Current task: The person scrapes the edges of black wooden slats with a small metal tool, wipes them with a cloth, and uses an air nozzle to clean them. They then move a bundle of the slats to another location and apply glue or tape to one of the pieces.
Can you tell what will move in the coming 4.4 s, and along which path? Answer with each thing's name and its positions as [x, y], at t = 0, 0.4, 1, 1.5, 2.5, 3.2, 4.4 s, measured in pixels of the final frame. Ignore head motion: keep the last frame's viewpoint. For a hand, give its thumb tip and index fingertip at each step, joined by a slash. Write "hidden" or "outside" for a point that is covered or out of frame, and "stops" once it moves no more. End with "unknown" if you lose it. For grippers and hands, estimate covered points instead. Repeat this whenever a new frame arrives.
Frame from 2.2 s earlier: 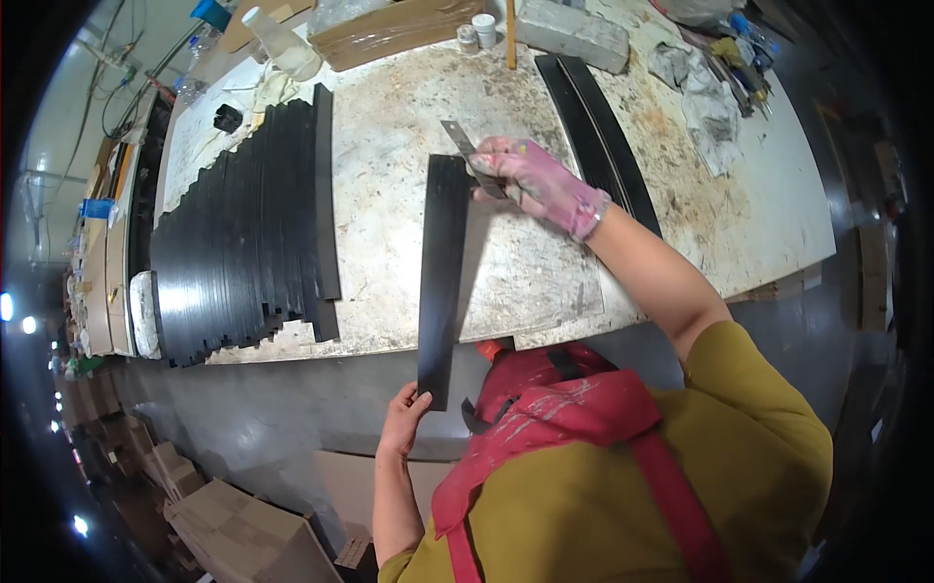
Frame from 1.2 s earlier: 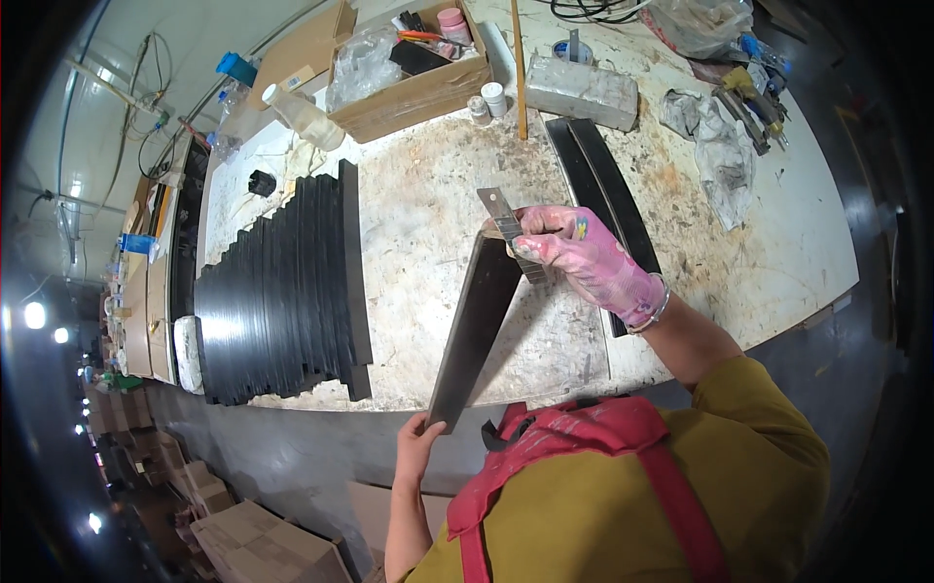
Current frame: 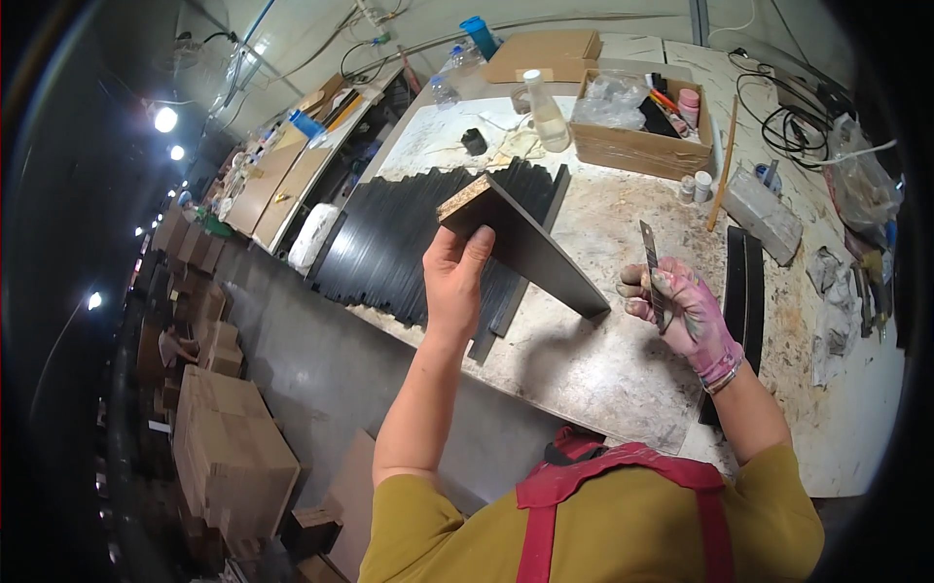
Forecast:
black wooden slat: [528, 251] [497, 270] [536, 215] [536, 210] [548, 228] [554, 313] [565, 301]
small metal scraper blade: [652, 274] [628, 308] [640, 330] [640, 330] hidden hidden hidden
left hand: [487, 232]/[483, 205] [419, 227]/[414, 201] [516, 138]/[515, 117] [522, 136]/[532, 122] [527, 215]/[487, 184] [485, 377]/[497, 366] [525, 373]/[520, 355]
right hand: [660, 270]/[648, 272] [632, 325]/[635, 324] [729, 277]/[737, 287] [703, 271]/[701, 272] [624, 251]/[603, 260] [591, 267]/[594, 272] [594, 290]/[592, 285]

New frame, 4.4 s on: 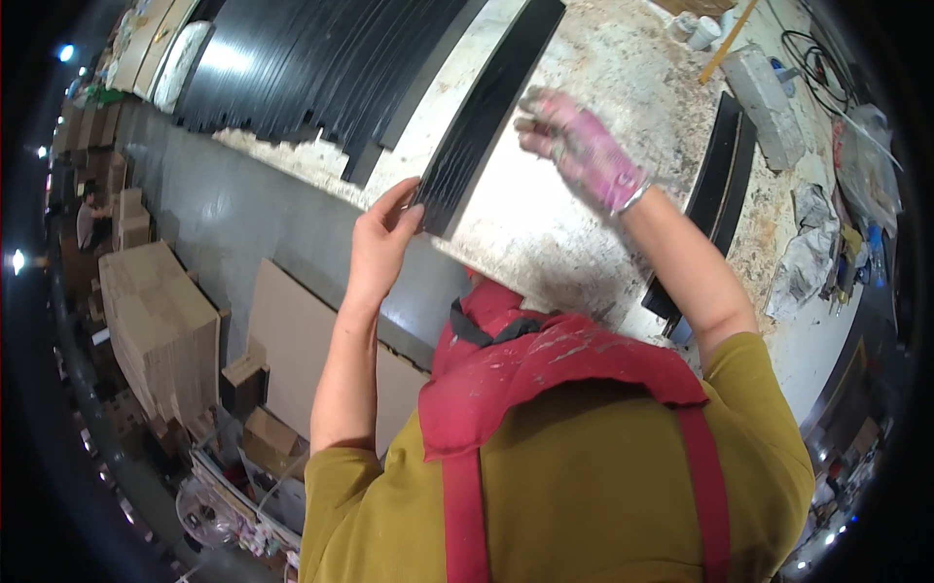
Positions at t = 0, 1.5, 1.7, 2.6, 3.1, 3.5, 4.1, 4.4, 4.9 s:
black wooden slat: [486, 114] [452, 56] stops
black wooden slat: [734, 197] [734, 197] [734, 197] [499, 191] [482, 181] [497, 181] [500, 175] [491, 185] [500, 179]
small metal scraper blade: hidden [611, 139] [737, 241] [561, 169] [479, 211] [611, 40] [509, 133] [524, 129] [554, 123]
left hand: [420, 209]/[416, 182] [623, 334]/[622, 326] [654, 309]/[666, 276] [472, 231]/[489, 226] [437, 285]/[451, 270] [431, 261]/[452, 269] [425, 251]/[465, 264] [410, 272]/[439, 285] [436, 276]/[400, 238]
right hand: [531, 106]/[527, 99] [622, 167]/[615, 173] [737, 235]/[730, 243] [570, 193]/[583, 183] [483, 228]/[480, 215] [615, 45]/[623, 50] [509, 167]/[513, 168] [536, 95]/[547, 99] [566, 139]/[564, 141]

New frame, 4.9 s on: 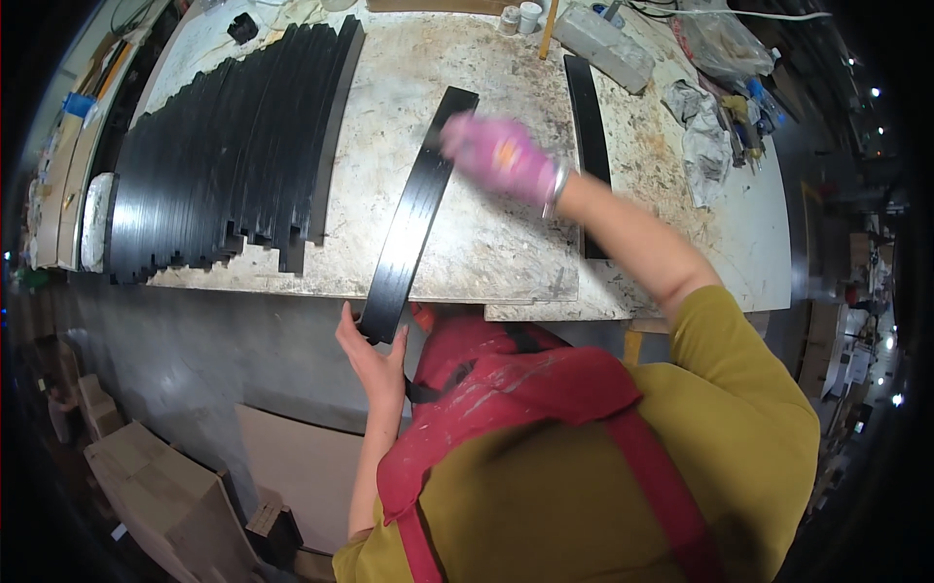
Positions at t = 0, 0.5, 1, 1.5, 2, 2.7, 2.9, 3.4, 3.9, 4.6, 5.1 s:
black wooden slat: [414, 214] [423, 216] [431, 210] [437, 201] [429, 214] [439, 198] [424, 200] [431, 191] [389, 115] [339, 133] [339, 133]
black wooden slat: [591, 149] [591, 149] [591, 149] [591, 149] [591, 149] [591, 149] [591, 149] [591, 149] [591, 149] [591, 149] [569, 180]
small metal scraper blade: [439, 141] [434, 159] [429, 173] [405, 247] [416, 212] [479, 105] [497, 97] [544, 79] [590, 173] [616, 229] [628, 236]
left hand: [397, 327]/[350, 305] [408, 335]/[374, 315] [412, 332]/[377, 310] [413, 332]/[369, 303] [411, 334]/[345, 311] [413, 329]/[347, 304] [404, 336]/[338, 310] [402, 302]/[364, 271] [375, 187]/[349, 154] [589, 274]/[595, 233] [557, 243]/[531, 199]
right hand: [454, 149]/[454, 153] [441, 138]/[450, 154] [456, 145]/[461, 154] [424, 251]/[434, 245] [435, 228]/[434, 223] [486, 115]/[495, 124] [413, 303]/[414, 292] [545, 84]/[550, 94] [585, 157]/[587, 169] [618, 224]/[612, 223] [628, 227]/[621, 224]

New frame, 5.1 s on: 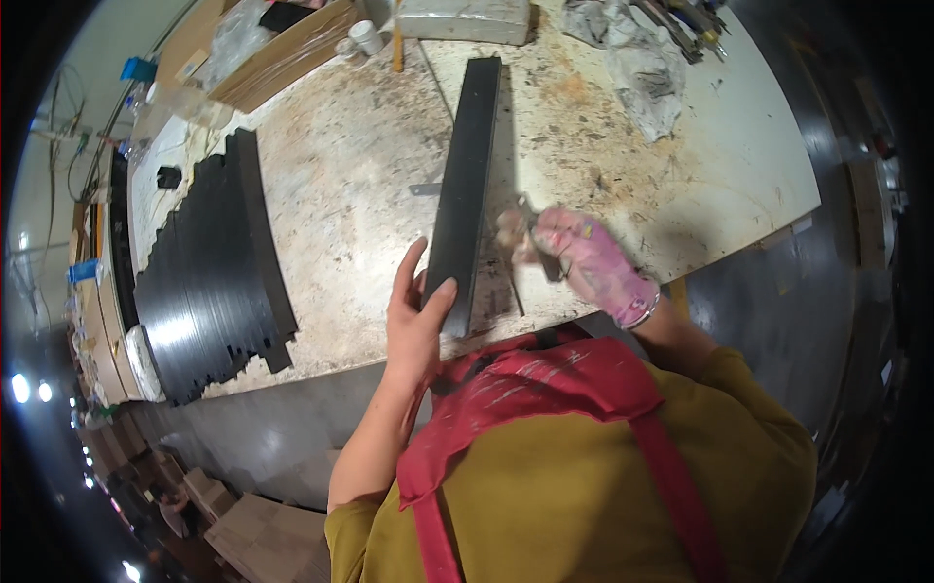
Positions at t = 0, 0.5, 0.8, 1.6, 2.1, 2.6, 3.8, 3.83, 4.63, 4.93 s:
black wooden slat: [464, 197] [344, 283] [358, 295] [346, 275] [349, 281] [366, 283] [369, 260] [371, 257] [367, 270] [365, 284]
small metal scraper blade: [539, 240] [340, 361] [336, 116] [324, 240] [321, 222] [319, 206] [365, 336] [373, 342] [347, 299] [339, 283]
left hand: [454, 285]/[426, 242] [373, 384]/[349, 359] [364, 392]/[370, 379] [388, 372]/[343, 365] [363, 388]/[388, 376] [374, 387]/[397, 376] [374, 363]/[398, 345] [374, 363]/[398, 345] [383, 375]/[400, 368] [381, 387]/[396, 383]
right hand: [536, 230]/[526, 230] [355, 352]/[354, 343] [343, 116]/[348, 113] [333, 243]/[336, 256] [375, 361]/[374, 356] [323, 214]/[341, 215] [385, 353]/[390, 346] [393, 357]/[396, 349] [343, 234]/[360, 233] [339, 249]/[367, 247]

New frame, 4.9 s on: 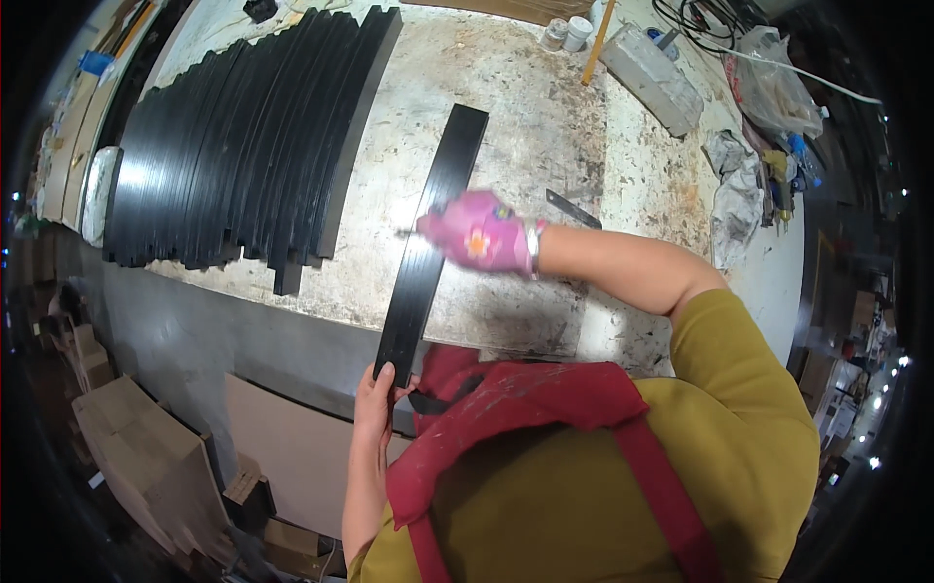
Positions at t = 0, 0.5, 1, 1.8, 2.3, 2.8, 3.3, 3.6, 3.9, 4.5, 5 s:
black wooden slat: [426, 245] [428, 226] [446, 206] [410, 329] [413, 336] [404, 216] [419, 222] [431, 242] [432, 226] [407, 166] [364, 116]
small metal scraper blade: [412, 232] [513, 110] [512, 136] [509, 192] [515, 194] [531, 224] [477, 179] [428, 180] [451, 345] [517, 218] [641, 138]
left hand: [387, 359]/[399, 360] [356, 354]/[344, 344] [407, 286]/[396, 273] [385, 358]/[398, 360] [403, 364]/[416, 371] [405, 169]/[435, 175] [385, 176]/[447, 188] [404, 199]/[455, 199] [408, 197]/[461, 193] [412, 141]/[407, 141] [375, 128]/[370, 86]
right hand: [438, 199]/[462, 213] [516, 110]/[518, 119] [512, 148]/[514, 153] [528, 189]/[529, 194] [523, 208]/[523, 216] [536, 224]/[533, 233] [499, 189]/[493, 191] [448, 188]/[443, 188] [486, 328]/[474, 319] [545, 262]/[533, 217] [643, 153]/[631, 157]

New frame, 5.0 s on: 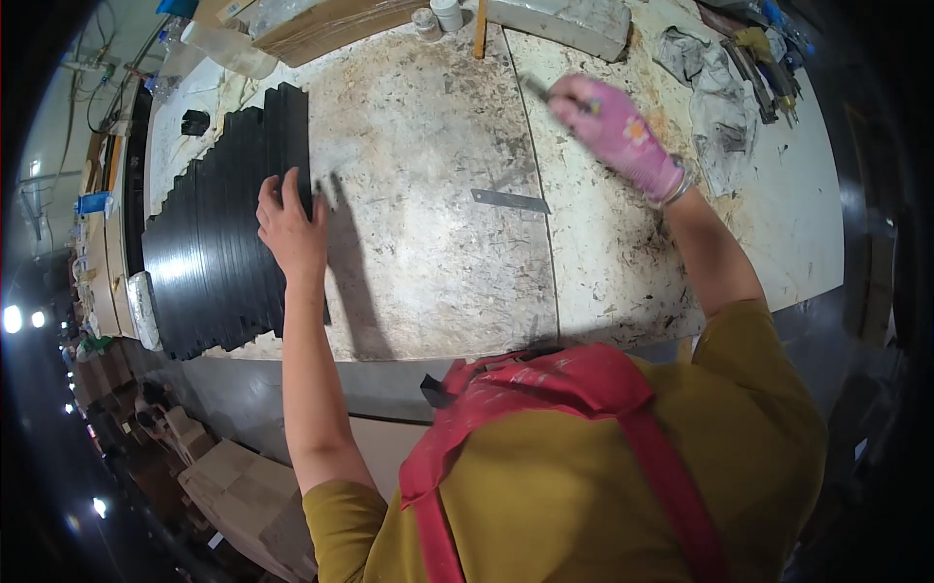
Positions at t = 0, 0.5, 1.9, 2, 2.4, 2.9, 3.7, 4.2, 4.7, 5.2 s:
small metal scraper blade: [549, 95] [516, 178] hidden hidden hidden hidden hidden hidden hidden hidden
left hand: [313, 201]/[290, 173] [315, 227]/[281, 202] [364, 426]/[369, 422] [385, 437]/[387, 433] [457, 458]/[456, 455] [508, 460]/[506, 457] [673, 444]/[669, 444] [659, 425]/[659, 430] [651, 478]/[652, 475] [679, 422]/[674, 415]
right hand: [554, 112]/[552, 119] [538, 210]/[532, 202] [529, 135]/[516, 101] [489, 276]/[465, 230] [398, 127]/[395, 78] [374, 214]/[362, 182] [498, 463]/[484, 473] [505, 492]/[497, 495] [508, 481]/[502, 473] [516, 508]/[514, 505]

